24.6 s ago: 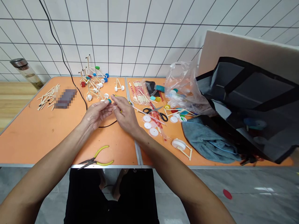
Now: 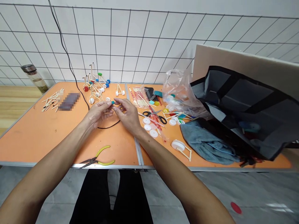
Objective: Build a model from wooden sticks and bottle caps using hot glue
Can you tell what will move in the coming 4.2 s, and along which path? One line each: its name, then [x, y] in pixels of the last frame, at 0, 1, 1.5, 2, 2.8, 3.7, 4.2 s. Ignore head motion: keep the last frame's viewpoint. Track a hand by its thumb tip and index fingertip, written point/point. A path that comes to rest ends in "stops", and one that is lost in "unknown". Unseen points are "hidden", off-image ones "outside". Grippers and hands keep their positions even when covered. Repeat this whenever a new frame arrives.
teal bottle cap: [113, 102] [111, 101] [110, 101] [111, 102] [114, 106] [115, 108] [115, 108]
right hand: [112, 107]/[110, 99] [113, 109]/[106, 97] [115, 107]/[106, 97] [115, 107]/[106, 97] [111, 108]/[108, 105] [112, 109]/[109, 108] [111, 109]/[109, 108]

